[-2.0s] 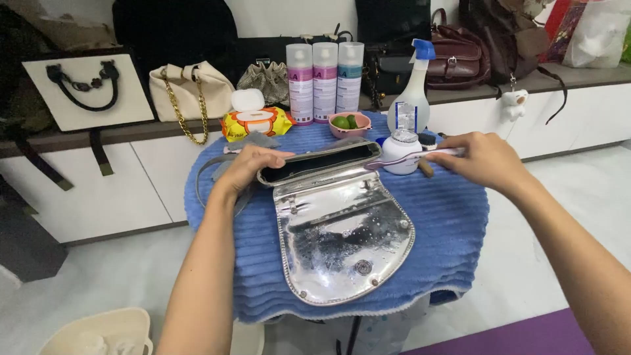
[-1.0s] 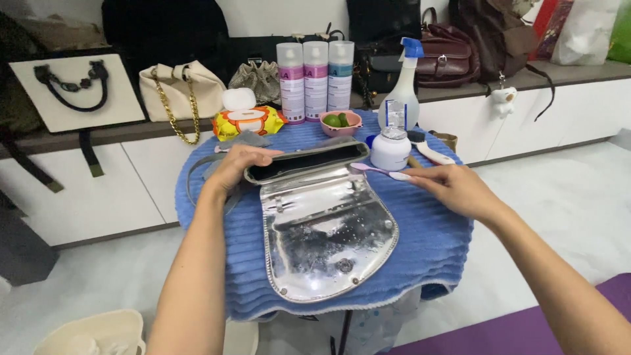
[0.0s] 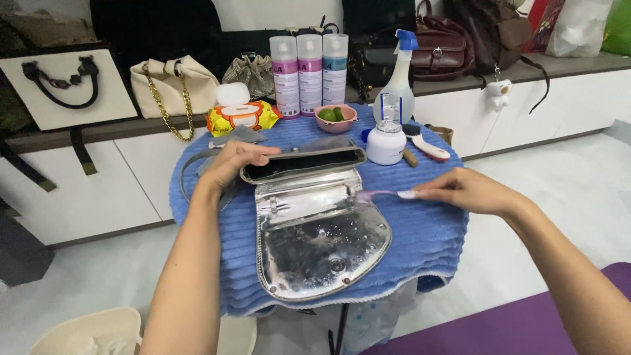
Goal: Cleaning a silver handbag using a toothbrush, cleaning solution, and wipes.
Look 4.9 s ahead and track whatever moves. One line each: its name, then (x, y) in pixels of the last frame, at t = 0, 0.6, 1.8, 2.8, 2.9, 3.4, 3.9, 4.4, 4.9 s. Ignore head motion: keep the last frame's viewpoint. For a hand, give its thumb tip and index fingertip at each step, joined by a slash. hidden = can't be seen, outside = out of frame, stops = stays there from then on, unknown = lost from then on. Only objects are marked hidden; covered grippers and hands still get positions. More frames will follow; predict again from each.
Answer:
purple and white toothbrush: (408, 194) (404, 197) (385, 186) (399, 176) (384, 181) (370, 182) (384, 181) (378, 187) (364, 207)
right hand: (418, 197)/(410, 194) (414, 192)/(418, 213) (394, 188)/(387, 182) (409, 181)/(402, 171) (391, 183)/(383, 175) (381, 184)/(375, 176) (394, 184)/(386, 179) (392, 190)/(386, 185) (378, 212)/(368, 203)

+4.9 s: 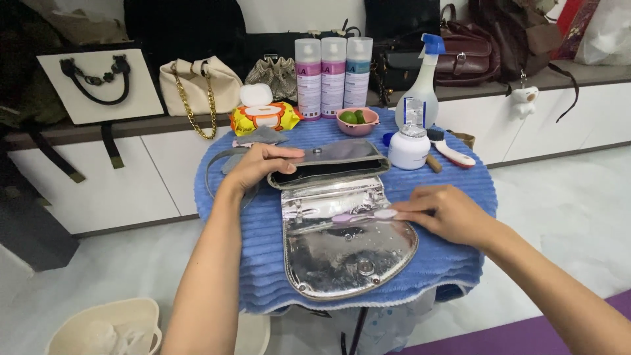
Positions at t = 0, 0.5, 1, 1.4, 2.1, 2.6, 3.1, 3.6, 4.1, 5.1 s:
purple and white toothbrush: (387, 213) (385, 191) (375, 206) (367, 186) (347, 190) (346, 191) (356, 201) (331, 208) (375, 208) (346, 211)
right hand: (402, 218)/(392, 209) (409, 198)/(395, 193) (402, 210)/(386, 207) (394, 192)/(377, 186) (370, 196)/(353, 190) (371, 189)/(350, 186) (373, 201)/(357, 198) (352, 207)/(333, 206) (397, 200)/(385, 208) (363, 213)/(355, 213)

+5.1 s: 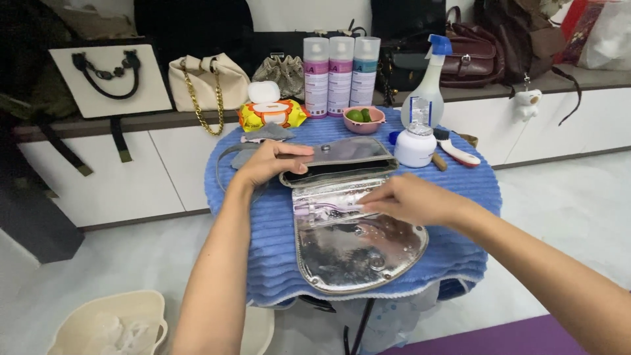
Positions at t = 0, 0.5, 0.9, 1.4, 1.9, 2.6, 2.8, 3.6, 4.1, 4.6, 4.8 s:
purple and white toothbrush: (353, 206) (362, 216) (426, 200) (440, 203) (444, 202) (442, 219) (444, 222) (426, 211) (397, 241) (410, 239) (380, 218)
right hand: (370, 208)/(361, 208) (377, 221)/(371, 218) (450, 208)/(440, 196) (467, 213)/(445, 200) (466, 211)/(450, 202) (468, 232)/(446, 223) (470, 232)/(446, 221) (457, 227)/(427, 219) (443, 245)/(416, 236) (434, 241)/(412, 237) (406, 223)/(388, 221)

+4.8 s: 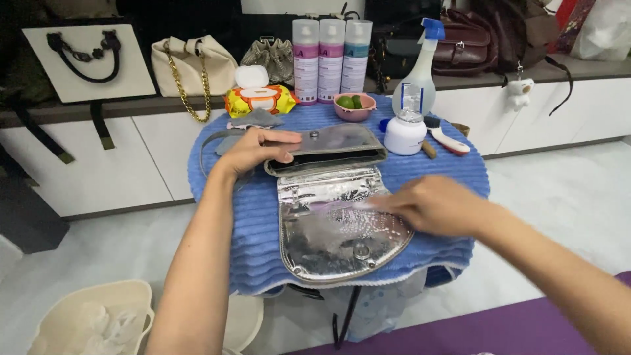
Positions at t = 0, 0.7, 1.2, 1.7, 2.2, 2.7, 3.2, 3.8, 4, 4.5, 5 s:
purple and white toothbrush: (367, 205) (357, 220) (359, 215) (357, 198) (334, 202) (336, 204) (356, 210) (341, 183) (339, 184) (417, 179) (418, 197)
right hand: (393, 210)/(376, 208) (392, 218)/(367, 216) (396, 218)/(367, 213) (394, 204)/(365, 198) (366, 214)/(333, 205) (367, 209)/(345, 204) (385, 211)/(368, 210) (366, 183)/(347, 177) (365, 185)/(348, 181) (439, 185)/(423, 179) (448, 210)/(424, 200)

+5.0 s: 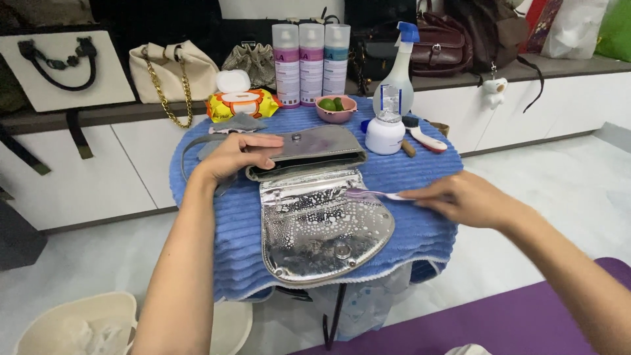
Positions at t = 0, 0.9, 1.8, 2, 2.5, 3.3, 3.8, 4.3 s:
purple and white toothbrush: (398, 196) (434, 220) (416, 199) (430, 214) (439, 246) (437, 246) (416, 271) (434, 239)
right hand: (427, 207)/(404, 198) (459, 236)/(439, 223) (432, 211)/(415, 199) (454, 228)/(434, 215) (465, 263)/(443, 252) (471, 275)/(444, 253) (461, 308)/(425, 279) (465, 263)/(447, 247)

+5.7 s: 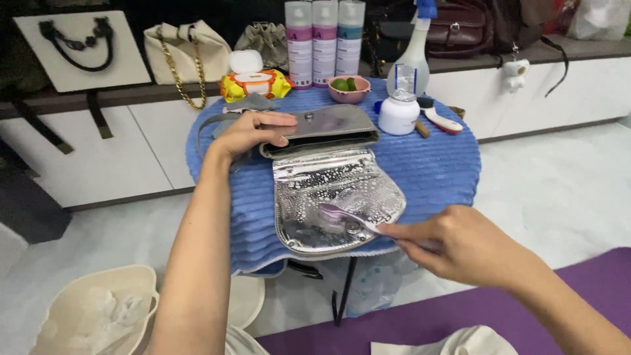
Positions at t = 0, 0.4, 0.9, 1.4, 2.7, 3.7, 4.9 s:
purple and white toothbrush: (375, 228) (335, 238) (351, 217) (337, 239) (359, 243) (392, 261) (394, 279)
left hand: (282, 143)/(295, 126) (283, 143)/(296, 126) (282, 142)/(295, 124) (282, 143)/(294, 125) (282, 144)/(295, 124) (282, 144)/(295, 126) (276, 119)/(274, 95)
right hand: (410, 251)/(382, 234) (375, 255)/(345, 240) (389, 232)/(365, 216) (381, 261)/(349, 244) (398, 270)/(364, 243) (431, 287)/(404, 267) (424, 303)/(402, 280)

